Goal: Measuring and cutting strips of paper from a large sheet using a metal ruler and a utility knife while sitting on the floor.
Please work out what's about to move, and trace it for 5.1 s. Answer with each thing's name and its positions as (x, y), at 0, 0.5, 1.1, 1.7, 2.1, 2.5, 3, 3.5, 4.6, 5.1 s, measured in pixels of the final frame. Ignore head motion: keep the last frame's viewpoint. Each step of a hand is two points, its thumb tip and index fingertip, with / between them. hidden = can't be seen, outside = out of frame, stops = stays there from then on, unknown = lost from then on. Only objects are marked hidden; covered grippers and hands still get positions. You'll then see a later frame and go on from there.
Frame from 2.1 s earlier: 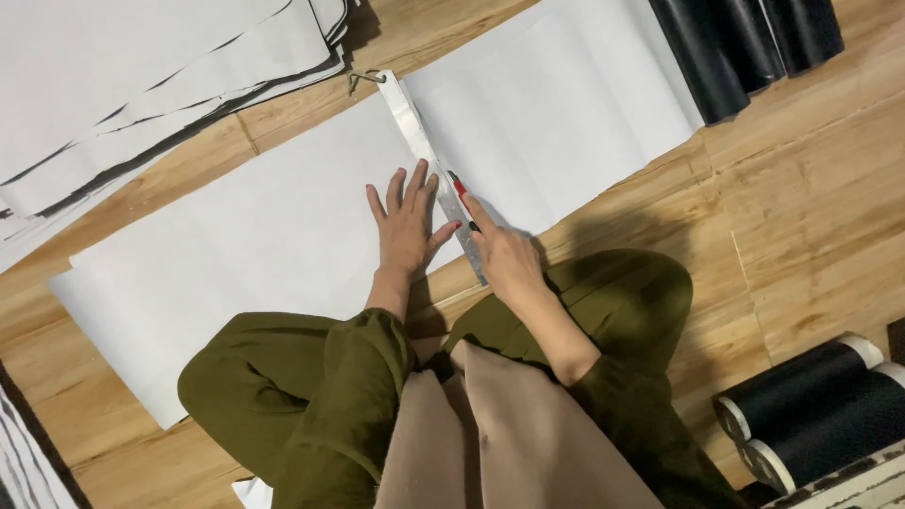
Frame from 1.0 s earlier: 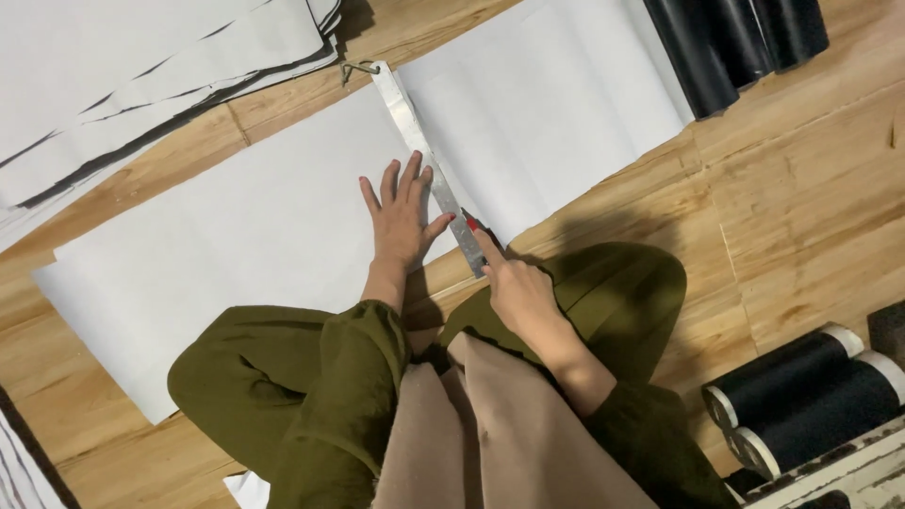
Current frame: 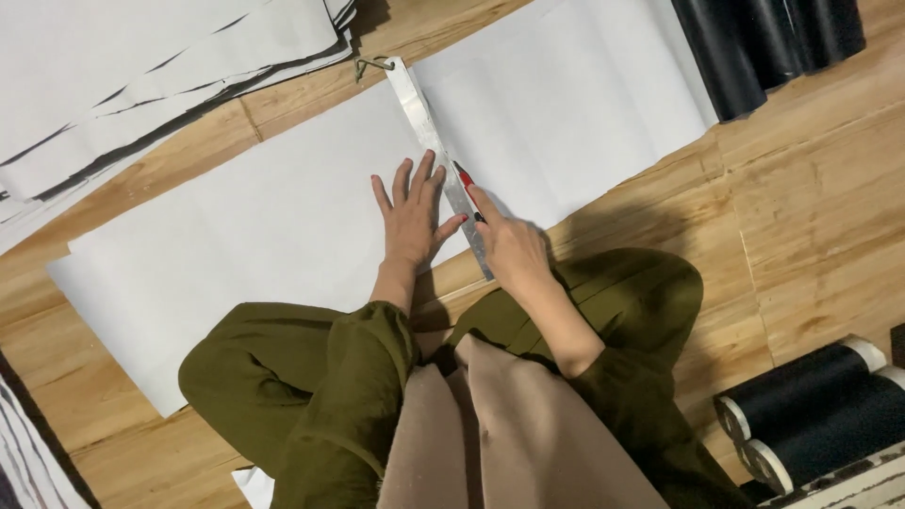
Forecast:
red utility knife: (468, 182) (464, 181) (491, 238) (542, 143) (545, 115) (543, 131) stops
metal ruler: (441, 167) (439, 169) (451, 179) (463, 186) (461, 351) stops
white paper strip with black backing: (257, 243) (257, 243) (257, 243) (257, 243) (257, 243) (288, 229) (287, 232) (285, 231) (197, 263) (341, 184)
left hand: (468, 215)/(441, 168) (468, 216)/(441, 170) (470, 214)/(442, 168) (466, 217)/(438, 173) (389, 191)/(348, 144) (312, 166)/(273, 136) (286, 161)/(272, 160) (285, 165)/(271, 167) (150, 156)/(128, 155) (233, 259)/(157, 273)
right hand: (478, 222)/(472, 189) (475, 224)/(466, 188) (507, 279)/(498, 246) (540, 183)/(549, 139) (510, 160)/(531, 114) (460, 189)/(466, 138) (463, 183)/(468, 133) (463, 178)/(467, 132) (454, 173)/(453, 174) (526, 160)/(531, 152)

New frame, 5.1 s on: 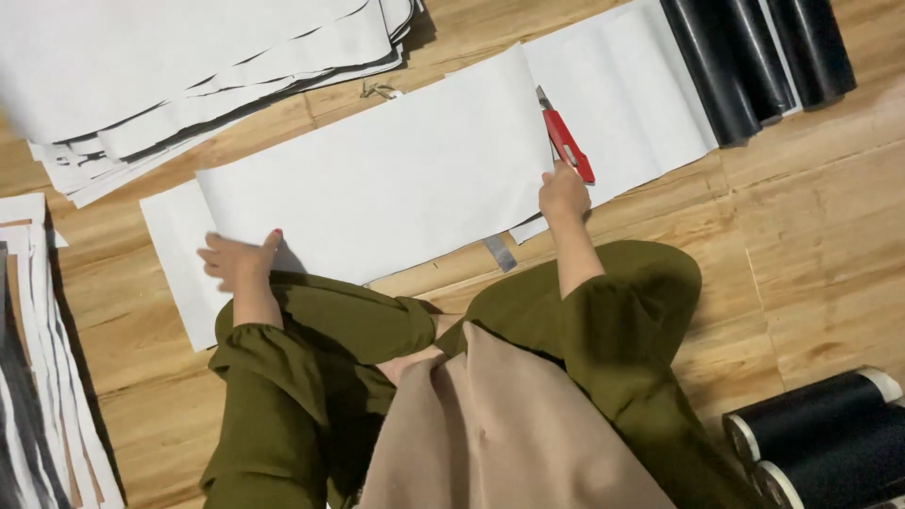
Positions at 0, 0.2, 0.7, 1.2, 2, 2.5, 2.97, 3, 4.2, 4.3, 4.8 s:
red utility knife: (566, 140) (566, 140) (566, 140) (566, 140) (566, 140) (566, 140) (566, 140) (566, 140) (557, 139) (567, 141) (729, 181)
metal ruler: (498, 250) (498, 250) (498, 250) (498, 250) (437, 185) (434, 190) (477, 140) (496, 128) (631, 155) stops
white paper strip with black backing: (379, 177) (381, 179) (397, 183) (311, 121) (202, 49) stops
left hand: (277, 234)/(211, 239) (267, 248)/(215, 259) (242, 241)/(235, 241) (88, 205)/(89, 193) (398, 246)/(345, 194) (400, 246)/(346, 197) (359, 235)/(288, 200) (351, 235)/(278, 203) (170, 285)/(166, 294) (169, 286)/(165, 296) (143, 298)/(143, 309)
right hand: (545, 176)/(549, 170) (549, 180)/(561, 172) (559, 185)/(569, 179) (532, 151)/(523, 144) (465, 204)/(479, 199) (467, 236)/(476, 223) (528, 187)/(533, 175) (543, 178)/(549, 166) (563, 173)/(578, 161) (571, 175)/(586, 172) (710, 220)/(713, 222)

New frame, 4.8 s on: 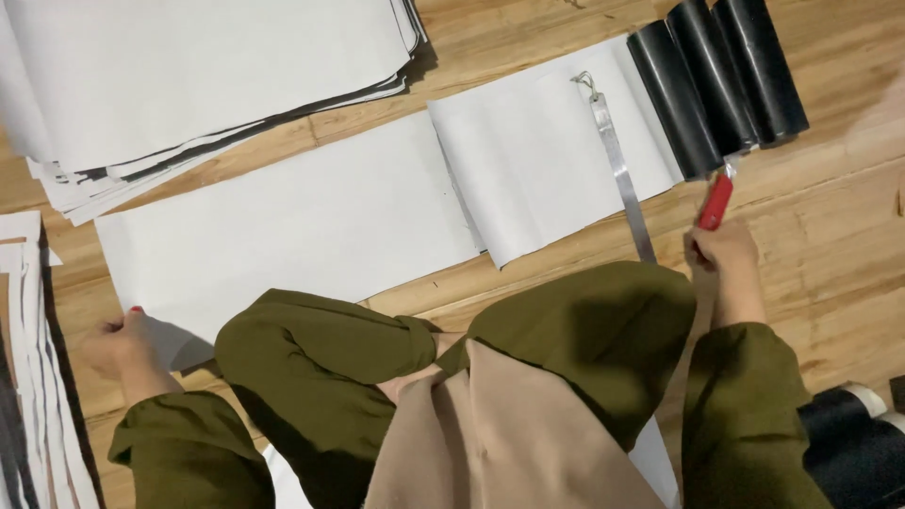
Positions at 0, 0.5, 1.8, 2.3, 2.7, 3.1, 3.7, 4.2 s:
red utility knife: (717, 202) (711, 245) stops
long white paper sheet: (559, 146) (559, 146) (559, 146) (559, 146) (559, 146) (559, 146) (571, 89) (557, 114)
black paper roll: (674, 100) (674, 100) (674, 100) (674, 100) (674, 100) (674, 100) (674, 100) (639, 107)
left hand: (135, 311)/(135, 322) (439, 194)/(438, 195) (448, 207)/(451, 210) (456, 201)/(453, 208) (454, 199)/(453, 204) (453, 200)/(454, 202) (451, 200)/(452, 202) (398, 191)/(399, 195)
right hand: (700, 240)/(702, 242) (543, 197)/(559, 208) (459, 208)/(468, 199) (468, 210)/(468, 203) (474, 198)/(465, 189) (503, 180)/(529, 150) (502, 177)/(530, 146) (564, 179)/(602, 170)

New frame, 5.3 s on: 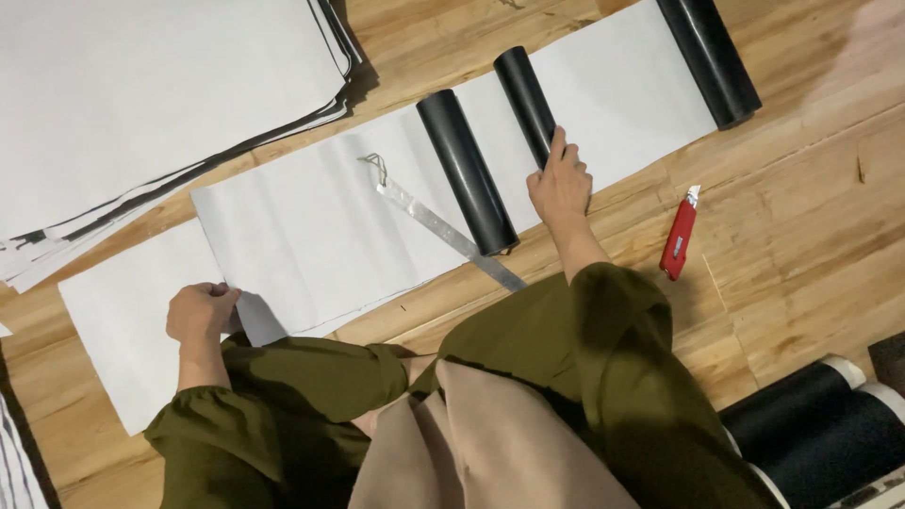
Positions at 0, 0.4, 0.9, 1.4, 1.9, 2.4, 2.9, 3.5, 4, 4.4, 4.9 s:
long white paper sheet: (339, 226) (336, 222) (331, 225) (375, 211) (357, 213) (299, 252) (304, 262) (298, 264) (284, 269) (292, 263) (292, 259)
black paper roll: (467, 173) (467, 173) (453, 163) (544, 134) (560, 110) (498, 152) (492, 163) (488, 165) (493, 163) (499, 155) (499, 153)
black paper roll: (533, 117) (566, 101) (543, 146) stops
left hand: (236, 298)/(226, 299) (232, 300)/(223, 296) (225, 302)/(224, 298) (218, 308)/(215, 304) (187, 318)/(184, 316) (125, 370)/(122, 379) (127, 381)/(120, 381) (125, 383)/(114, 383) (116, 385)/(108, 388) (124, 380)/(115, 384) (114, 373)/(110, 383)
right hand: (539, 176)/(560, 132) (568, 150)/(551, 109) (441, 208)/(428, 177) (597, 165)/(614, 142) (558, 179)/(586, 133) (503, 220)/(528, 163) (490, 230)/(514, 176) (486, 231)/(512, 179) (488, 217)/(520, 175) (494, 200)/(527, 179) (497, 201)/(530, 176)

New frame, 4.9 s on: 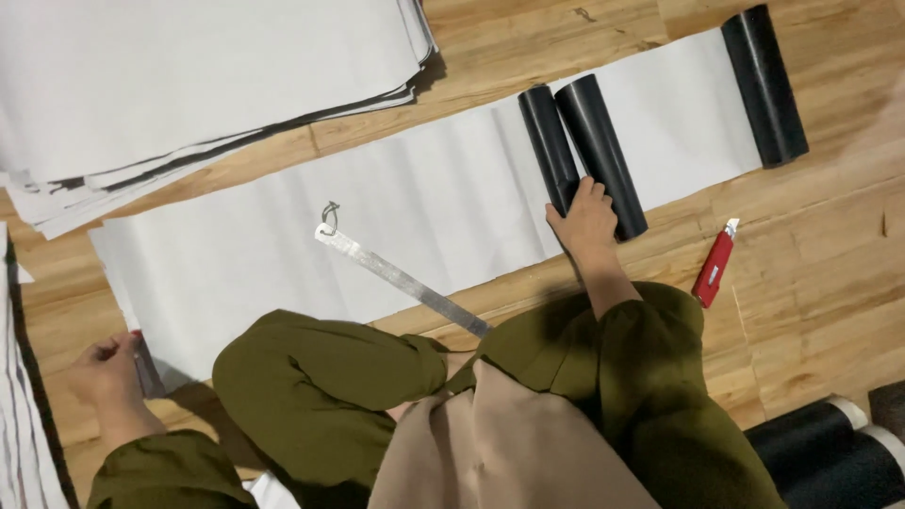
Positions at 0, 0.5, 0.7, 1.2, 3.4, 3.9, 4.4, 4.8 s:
long white paper sheet: (332, 238) (349, 236) (350, 237) (349, 237) hidden hidden hidden (452, 198)
black paper roll: (553, 158) (547, 159) (545, 160) (544, 162) (670, 111) (711, 100) (728, 97) (762, 94)
left hand: (134, 333)/(129, 343) (121, 327)/(90, 338) (159, 325)/(141, 333) (154, 330)/(144, 337) unknown
right hand: (548, 206)/(586, 186) (538, 211)/(579, 190) (536, 212)/(577, 190) (535, 213)/(576, 192) (638, 140)/(640, 105) (702, 140)/(718, 94) (720, 129)/(761, 109) (756, 131)/(798, 113)

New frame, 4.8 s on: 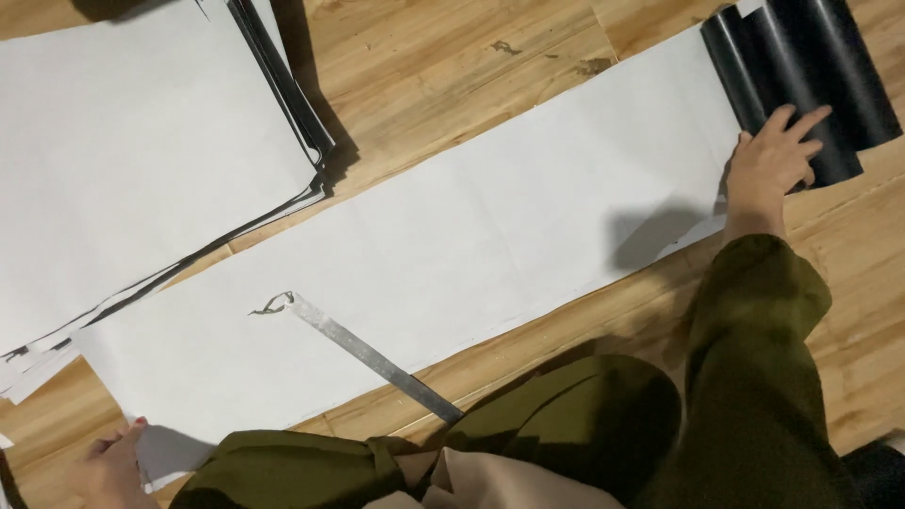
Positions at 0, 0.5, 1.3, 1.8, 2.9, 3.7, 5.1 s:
metal ruler: (373, 359) (373, 359) (373, 359) (373, 359) (366, 358) (359, 377) (359, 372)
long white paper sheet: (424, 247) (408, 254) (396, 270) (393, 269) (425, 247) (412, 262) (403, 259)
black paper roll: (747, 88) (736, 115) stops
left hand: (139, 419)/(128, 442) (145, 418)/(140, 428) (149, 425)/(137, 445) (150, 436)/(144, 444) (182, 433)/(172, 435) (176, 438)/(173, 438) (168, 451)/(165, 458)
right hand: (745, 133)/(795, 106) (535, 194)/(545, 141) (466, 309)/(491, 259) (465, 307)/(489, 259) (405, 412)/(418, 391) (403, 409)/(417, 399) (406, 394)/(426, 386)

